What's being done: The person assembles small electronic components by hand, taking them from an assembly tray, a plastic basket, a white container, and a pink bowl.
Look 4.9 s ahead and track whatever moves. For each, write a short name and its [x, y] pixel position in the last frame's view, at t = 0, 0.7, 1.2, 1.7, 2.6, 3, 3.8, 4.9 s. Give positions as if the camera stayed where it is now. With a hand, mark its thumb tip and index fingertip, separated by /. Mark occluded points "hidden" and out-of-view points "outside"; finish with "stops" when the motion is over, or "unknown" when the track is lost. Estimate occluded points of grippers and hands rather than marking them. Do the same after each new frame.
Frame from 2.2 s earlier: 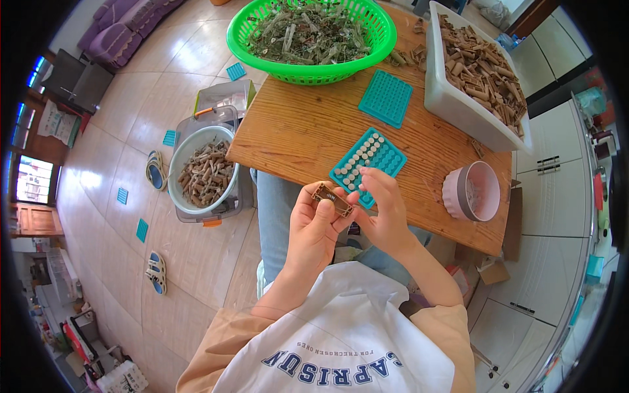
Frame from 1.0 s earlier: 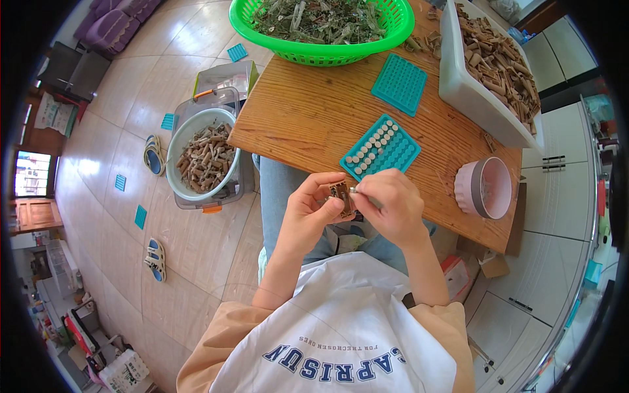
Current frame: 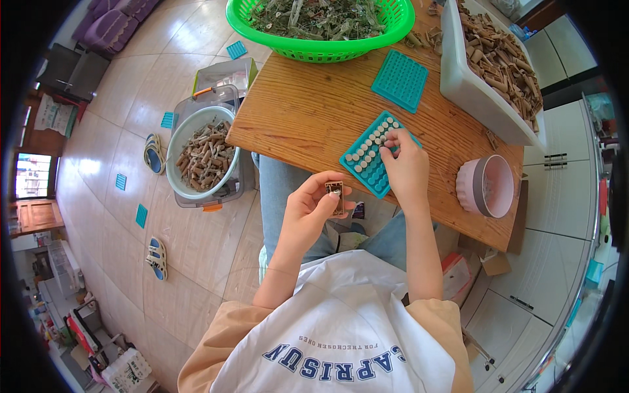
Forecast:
small brown electronic module: [334, 197] [343, 199] [341, 203] [338, 202] [355, 203] [374, 212] [332, 198] [328, 149]
silver button battery: [383, 144] [355, 187] hidden hidden hidden hidden hidden hidden
left hand: [334, 193]/[341, 177] [343, 195]/[348, 177] [341, 197]/[349, 184] [337, 198]/[346, 182] [359, 206]/[363, 184] [378, 221]/[381, 200] [332, 187]/[339, 176] [329, 135]/[335, 125]
right hand: [384, 149]/[391, 141] [362, 190]/[367, 183] [403, 137]/[405, 129] [399, 129]/[399, 118] [369, 202]/[373, 198] [380, 214]/[372, 184] [530, 99]/[526, 100] [541, 74]/[541, 74]

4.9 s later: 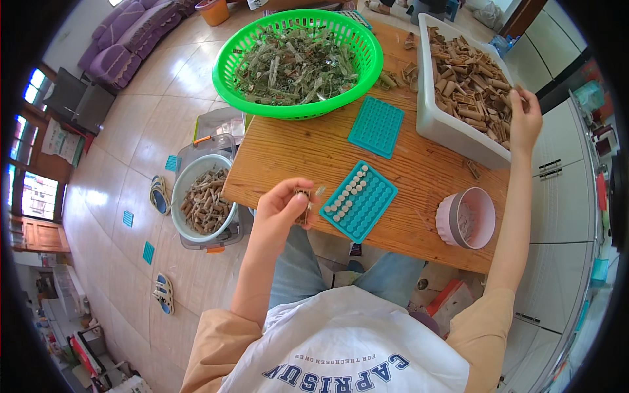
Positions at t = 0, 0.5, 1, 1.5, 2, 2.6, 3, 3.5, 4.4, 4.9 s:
small brown electronic module: [303, 206] [324, 169] [328, 159] [334, 153] [336, 146] [335, 149] [335, 150] [337, 186] [346, 241] [335, 240]
brown plastic cover: [519, 91] [463, 192] [433, 214] [427, 219] [422, 223] [411, 202] [410, 200] stops
left hand: [302, 195]/[308, 184] [322, 149]/[337, 149] [331, 143]/[341, 144] [339, 136]/[348, 140] [349, 150]/[348, 143] [364, 182]/[369, 166] [338, 151]/[345, 137] [340, 191]/[344, 163] [344, 247]/[347, 225] [332, 240]/[336, 215]
right hand: [511, 91]/[512, 90] [461, 199]/[466, 194] [432, 221]/[435, 217] [427, 226]/[429, 221] [423, 229]/[425, 224] [408, 207]/[413, 203] [397, 194]/[404, 182] [349, 200]/[352, 179] [349, 251]/[358, 245] [381, 180]/[379, 169]

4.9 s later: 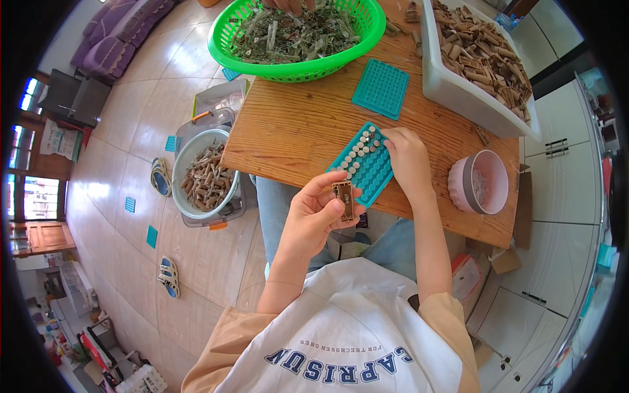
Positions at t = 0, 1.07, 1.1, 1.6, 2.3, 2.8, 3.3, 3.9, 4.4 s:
small brown electronic module: [343, 200] [333, 188] [334, 188] [330, 182] [334, 181] [333, 179] [331, 182] [322, 182] [333, 187]
silver button battery: hidden hidden hidden hidden hidden hidden hidden [373, 136] [336, 176]
left hand: [340, 201]/[343, 174] [339, 200]/[335, 176] [339, 201]/[336, 177] [329, 190]/[326, 169] [332, 185]/[331, 166] [330, 182]/[328, 158] [327, 177]/[331, 160] [319, 177]/[323, 161] [333, 186]/[336, 168]
right hand: [389, 141]/[387, 130] [356, 206]/[345, 193] [355, 207]/[345, 193] [342, 203]/[342, 193] [348, 199]/[348, 185] [346, 178]/[353, 173] [357, 182]/[356, 174] [381, 145]/[379, 135] [342, 180]/[343, 172]

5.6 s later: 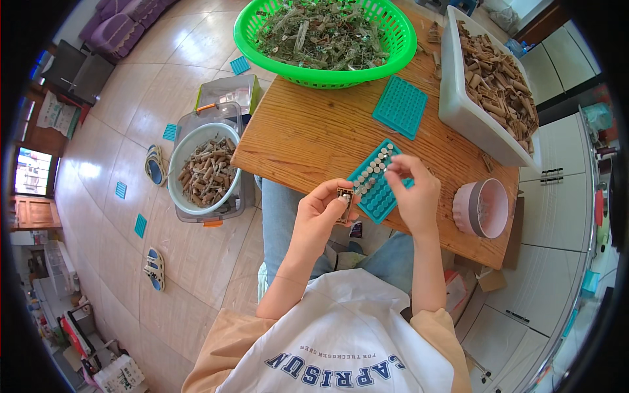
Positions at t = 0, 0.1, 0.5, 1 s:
small brown electronic module: [344, 204] [346, 206] [357, 206] [359, 205]
silver button battery: [386, 168] [370, 189] [365, 203] hidden
left hand: [342, 199]/[350, 185] [344, 199]/[352, 185] [357, 210]/[362, 190] [359, 209]/[366, 191]
right hand: [387, 174]/[395, 163] [375, 190]/[384, 179] [367, 207]/[375, 202] [370, 207]/[373, 198]

